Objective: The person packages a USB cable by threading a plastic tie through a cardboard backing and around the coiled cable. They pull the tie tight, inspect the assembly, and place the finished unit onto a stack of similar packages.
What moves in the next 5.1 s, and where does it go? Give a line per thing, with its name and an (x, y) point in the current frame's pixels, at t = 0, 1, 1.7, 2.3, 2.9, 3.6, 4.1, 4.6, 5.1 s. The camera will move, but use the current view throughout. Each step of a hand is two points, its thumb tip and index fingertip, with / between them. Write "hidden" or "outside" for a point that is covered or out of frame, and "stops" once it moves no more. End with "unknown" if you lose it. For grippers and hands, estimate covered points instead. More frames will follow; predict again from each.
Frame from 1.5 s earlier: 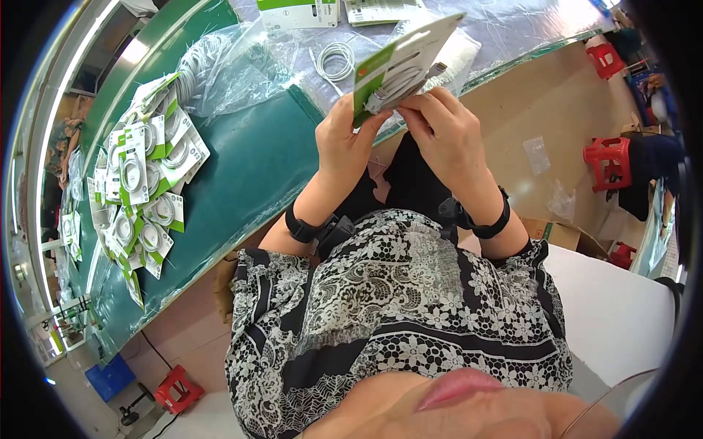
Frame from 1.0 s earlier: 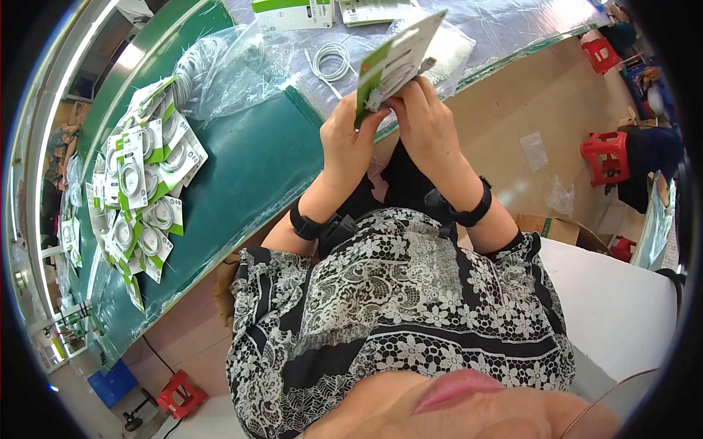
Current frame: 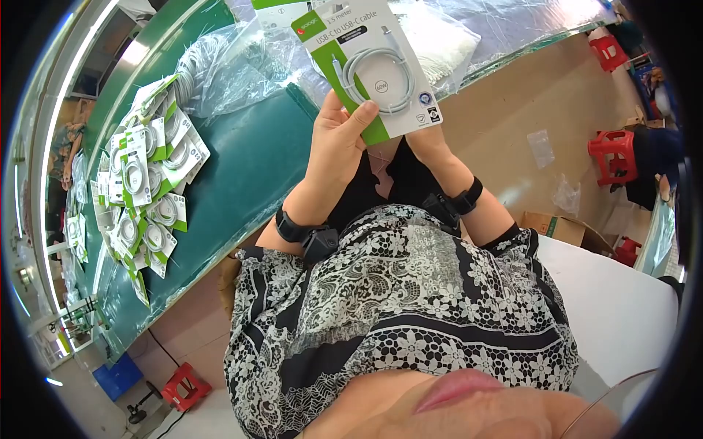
green and white card with attached USB cable: (369, 72) (361, 85) (352, 87) (344, 91) (354, 107) (153, 96) hidden hidden hidden
green and white cardboard backing card: (279, 11) (279, 11) (279, 11) (279, 11) (279, 11) (279, 11) (279, 11) (279, 11) outside
left hand: (369, 101)/(364, 75) (360, 113)/(356, 90) (350, 117)/(338, 92) (337, 114)/(333, 96) (340, 125)/(332, 112) (117, 119)/(121, 113) (266, 16)/(256, 6) outside outside
right hand: (392, 108)/(399, 80) (402, 87)/(399, 75) (375, 82)/(368, 68) (364, 80)/(365, 60) (333, 83)/(330, 74) (387, 142)/(384, 140) (399, 152)/(396, 151) (416, 113)/(414, 108) (348, 50)/(352, 42)

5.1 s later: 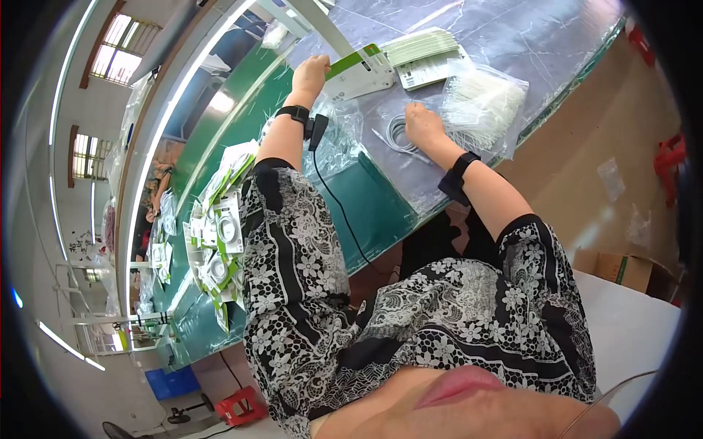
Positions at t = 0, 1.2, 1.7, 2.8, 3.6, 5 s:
green and white cardboard backing card: (354, 72) (345, 77) (314, 76) (425, 126) (421, 128) (444, 175)
coiled white USB cable: (403, 134) (405, 130) (405, 119) (406, 138) (406, 148) (429, 189)
left hand: (328, 68)/(325, 65) (313, 68)/(307, 64) (286, 95)/(284, 97) (396, 142)/(396, 134) (386, 137)/(387, 129) (414, 189)/(419, 186)
right hand: (409, 122)/(411, 113) (406, 120)/(410, 113) (401, 108)/(404, 106) (411, 177)/(414, 166) (431, 190)/(409, 174) (436, 159)/(430, 152)

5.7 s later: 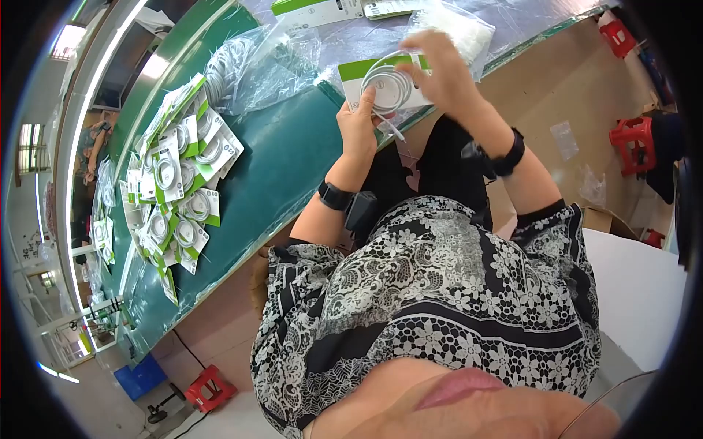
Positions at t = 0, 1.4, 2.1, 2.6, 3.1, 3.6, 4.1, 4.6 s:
green and white cardboard backing card: (387, 85) (411, 112) (405, 100) (391, 96) (406, 101) (406, 102) (402, 97) (393, 92)
coiled white USB cable: (387, 89) (412, 112) (400, 100) (387, 100) (391, 98) (397, 107) (393, 92) (386, 88)
left hand: (369, 91)/(373, 88) (398, 108)/(399, 111) (387, 97)/(390, 99) (374, 98)/(375, 94) (389, 115)/(395, 106) (396, 127)/(388, 107) (392, 113)/(389, 101) (384, 106)/(377, 92)
right hand: (399, 69)/(401, 57) (416, 84)/(402, 91) (407, 93)/(408, 78) (401, 123)/(398, 105) (410, 119)/(403, 112) (417, 129)/(405, 117) (414, 115)/(406, 107) (409, 107)/(399, 100)

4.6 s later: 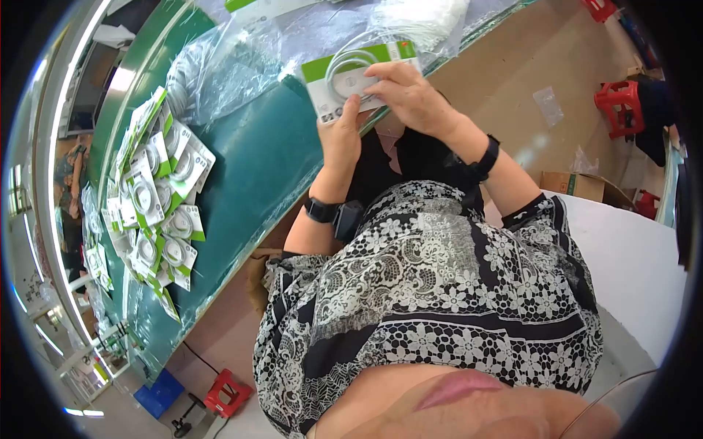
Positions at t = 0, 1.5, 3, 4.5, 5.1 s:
green and white cardboard backing card: (362, 80) (359, 49) (397, 62) (432, 79) (459, 97)
coiled white USB cable: (354, 77) (333, 51) (374, 60) (438, 81) (507, 107)
left hand: (354, 97)/(345, 82) (335, 68)/(330, 57) (377, 77)/(377, 72) (411, 100)/(409, 83) (443, 116)/(453, 92)
right hand: (382, 95)/(370, 90) (439, 92)/(441, 91) (407, 88)/(403, 75) (432, 102)/(430, 94) (435, 107)/(429, 86)

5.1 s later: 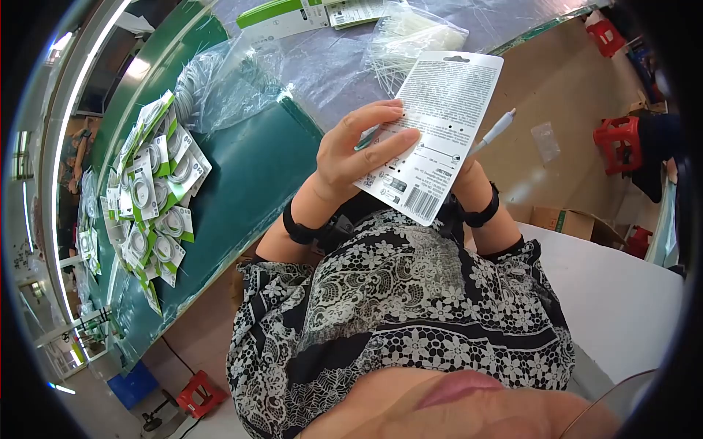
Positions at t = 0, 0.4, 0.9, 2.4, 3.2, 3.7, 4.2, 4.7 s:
green and white cardboard backing card: (431, 134) (429, 112) (440, 129) (395, 65) (388, 65) (380, 67) (392, 76) (387, 76)
coiled white USB cable: (477, 145) (461, 118) (492, 153) (395, 69) (387, 68) (384, 73) (397, 83) (389, 82)
white plastic zip tie: hidden hidden hidden (430, 108) (410, 91) (404, 91) hidden hidden
left hand: (409, 153)/(415, 132) (414, 135)/(409, 111) (413, 141)/(416, 125) (379, 91)/(383, 75) (378, 89)/(378, 73) (375, 92)/(371, 80) (382, 105)/(373, 87) (381, 108)/(374, 87)
right hand: (410, 142)/(408, 121) (411, 116)/(422, 91) (397, 170)/(386, 174) (412, 100)/(422, 95) (421, 96)/(422, 88) (417, 102)/(413, 91) (413, 103)/(410, 93) (409, 101)/(409, 94)

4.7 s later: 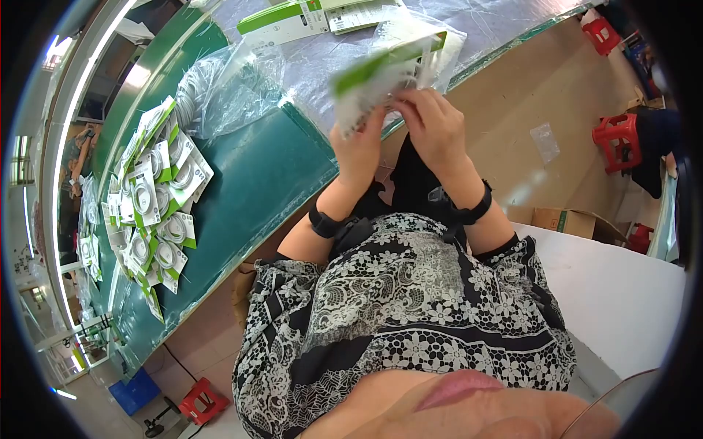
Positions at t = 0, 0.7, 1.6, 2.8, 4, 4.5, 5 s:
green and white cardboard backing card: (389, 79) (394, 92) (362, 89) (373, 103) (362, 111) stops
coiled white USB cable: (391, 86) (381, 90) (360, 84) (371, 99) (366, 108) stops
left hand: (384, 111)/(377, 90) (369, 111)/(379, 97) (354, 109)/(350, 95) unknown
right hand: (411, 103)/(411, 96) (412, 104)/(413, 85) (429, 115)/(431, 107) (396, 127)/(395, 125) (378, 127)/(372, 123) (371, 136)/(375, 130) (405, 96)/(406, 79)

